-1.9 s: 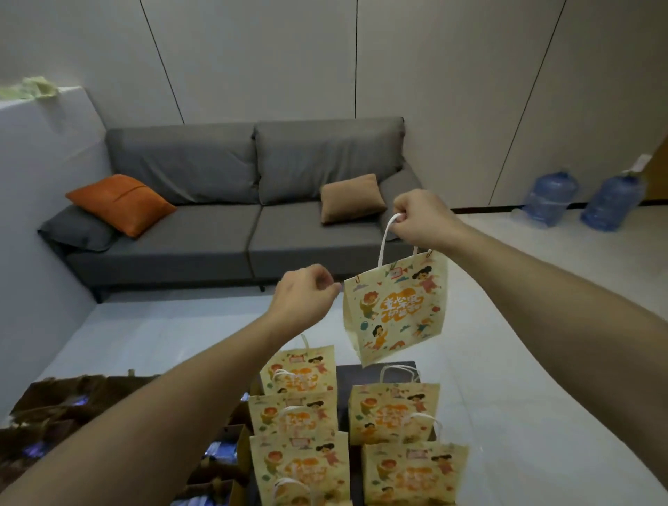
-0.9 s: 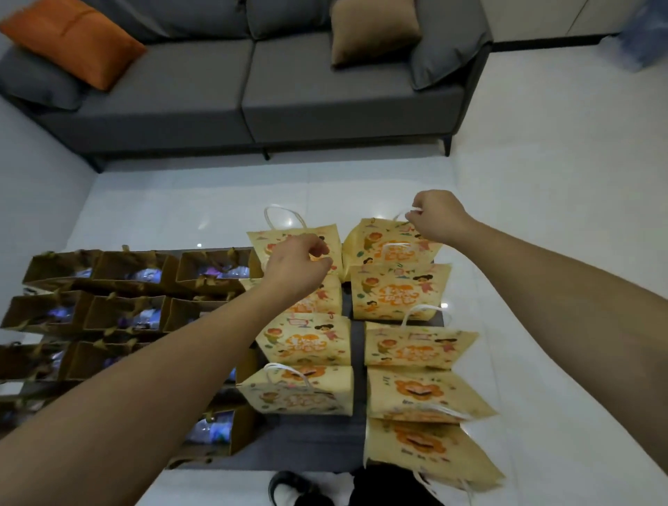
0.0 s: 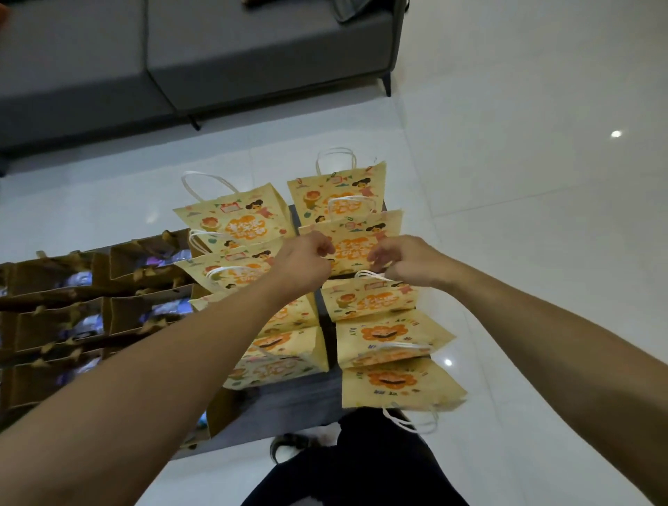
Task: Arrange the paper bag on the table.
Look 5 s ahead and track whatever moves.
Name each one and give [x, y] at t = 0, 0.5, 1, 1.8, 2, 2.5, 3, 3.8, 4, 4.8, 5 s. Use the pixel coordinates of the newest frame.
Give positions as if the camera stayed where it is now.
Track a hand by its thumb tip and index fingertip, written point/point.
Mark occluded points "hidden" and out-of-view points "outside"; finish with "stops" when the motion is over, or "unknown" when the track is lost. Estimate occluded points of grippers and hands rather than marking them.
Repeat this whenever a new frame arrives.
yellow cartoon paper bag: [369, 297] [371, 305] [376, 320] [250, 346] [210, 372] [191, 436] [253, 390] [265, 382] [268, 384] [288, 374] [288, 374]
yellow cartoon paper bag: [278, 358] [278, 358] [264, 357] outside outside outside outside [90, 427] [76, 431] [158, 457] [205, 477]
left hand: [318, 263]/[333, 250] [294, 308]/[273, 305] [214, 373]/[229, 358] unknown
right hand: [386, 274]/[371, 268] [332, 283]/[368, 278] [316, 204]/[376, 254] unknown

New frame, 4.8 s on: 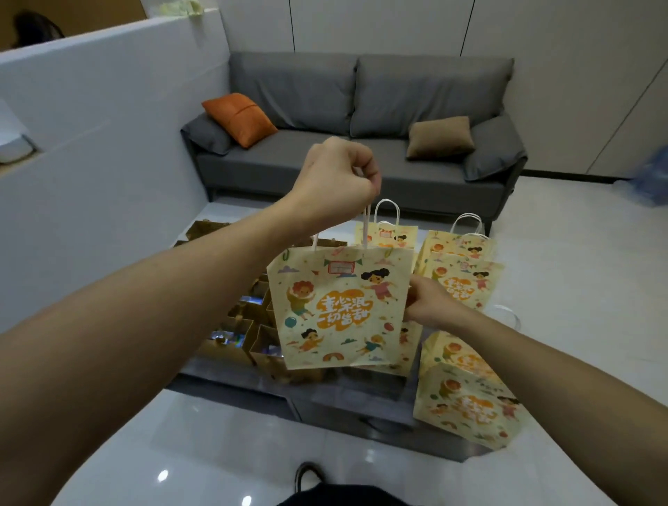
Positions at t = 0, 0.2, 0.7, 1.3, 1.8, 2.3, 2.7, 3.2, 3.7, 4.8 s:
yellow cartoon paper bag: [457, 247] [457, 247] [457, 247] [457, 247] [457, 247] [457, 247] [457, 247] [457, 247] [473, 248] [521, 156]
yellow cartoon paper bag: [459, 355] [459, 355] [459, 355] [459, 355] [459, 355] [459, 355] [459, 355] [488, 331] [496, 325] [596, 274]
yellow cartoon paper bag: [341, 307] [358, 335] [370, 373] [369, 389] [367, 384] [372, 384] [367, 377] stops
left hand: [359, 191]/[376, 193] [386, 233]/[405, 237] [401, 306]/[413, 311] [392, 337]/[399, 340] [396, 333]/[403, 336] [403, 333]/[411, 324] [455, 292]/[455, 286] [472, 230]/[469, 227] [471, 223]/[471, 214] [573, 29]/[557, 52]
right hand: [386, 313]/[382, 283] [410, 345]/[404, 308] [417, 373]/[414, 346] [411, 376]/[408, 362] [409, 369]/[411, 360] [457, 335]/[456, 328] [506, 324]/[509, 303] [505, 292]/[501, 286] [512, 291]/[510, 285] [642, 210]/[640, 214]

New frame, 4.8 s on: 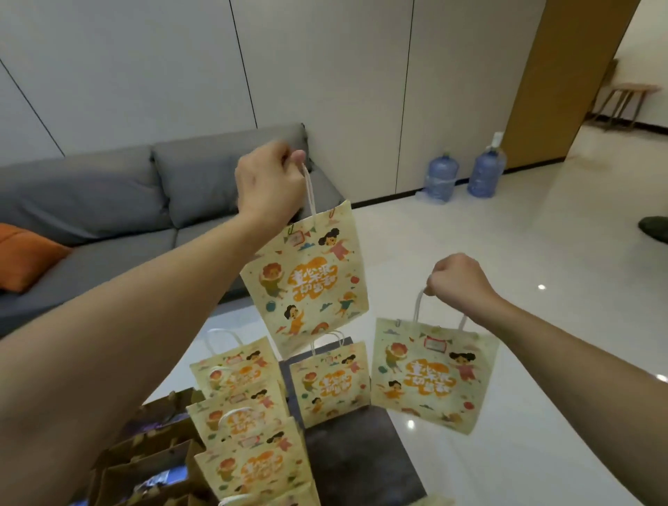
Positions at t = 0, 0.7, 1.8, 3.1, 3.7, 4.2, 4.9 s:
yellow cartoon paper bag: [309, 278] [298, 295] [263, 302] [247, 312] [264, 316] [333, 319] [334, 362]
yellow cartoon paper bag: [332, 384] [332, 384] [332, 384] [332, 384] [349, 379] [415, 391] [406, 405]
yellow cartoon paper bag: [431, 373] [413, 289] [330, 334] [312, 346] [316, 333] stops
left hand: [292, 150]/[291, 170] [287, 159]/[288, 179] [245, 216]/[247, 228] [217, 229]/[220, 242] [248, 217]/[250, 231] [325, 222]/[327, 233] [335, 308]/[335, 316]
right hand: [436, 290]/[436, 291] [411, 197]/[413, 202] [324, 290]/[319, 289] [303, 304]/[306, 297] [324, 331]/[349, 340] [387, 335]/[410, 345] [392, 353]/[418, 358]

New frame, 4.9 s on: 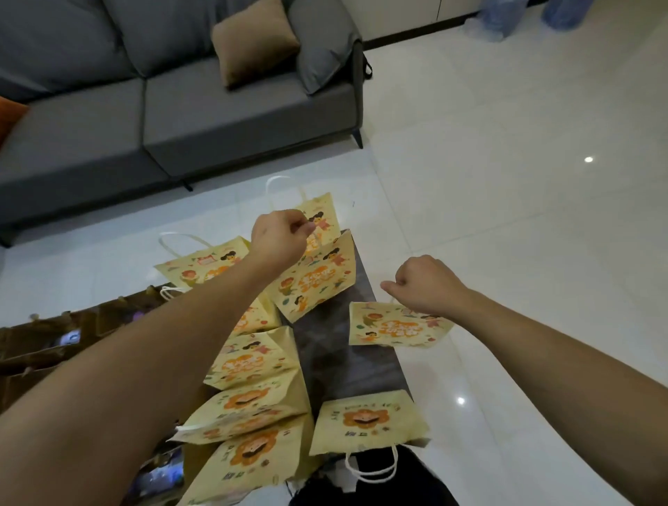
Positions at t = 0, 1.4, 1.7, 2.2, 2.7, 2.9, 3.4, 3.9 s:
yellow cartoon paper bag: [315, 278] [302, 292] stops
yellow cartoon paper bag: [397, 326] [321, 335] [326, 343] stops
yellow cartoon paper bag: [367, 421] [367, 421] [367, 421] [365, 433] [371, 413] [371, 414] [362, 383] [363, 380]
left hand: [312, 220]/[312, 229] [252, 321]/[249, 292] [262, 332]/[262, 307] [297, 397]/[314, 380] [334, 446]/[335, 406] [338, 447]/[334, 412] [331, 424]/[318, 393] [333, 421]/[322, 388]
right hand: [385, 280]/[417, 293] [272, 280]/[311, 309] [317, 325]/[328, 298] [387, 477]/[378, 443] [377, 370]/[372, 370] [373, 375]/[372, 381] [341, 375]/[329, 383] [340, 376]/[337, 373]

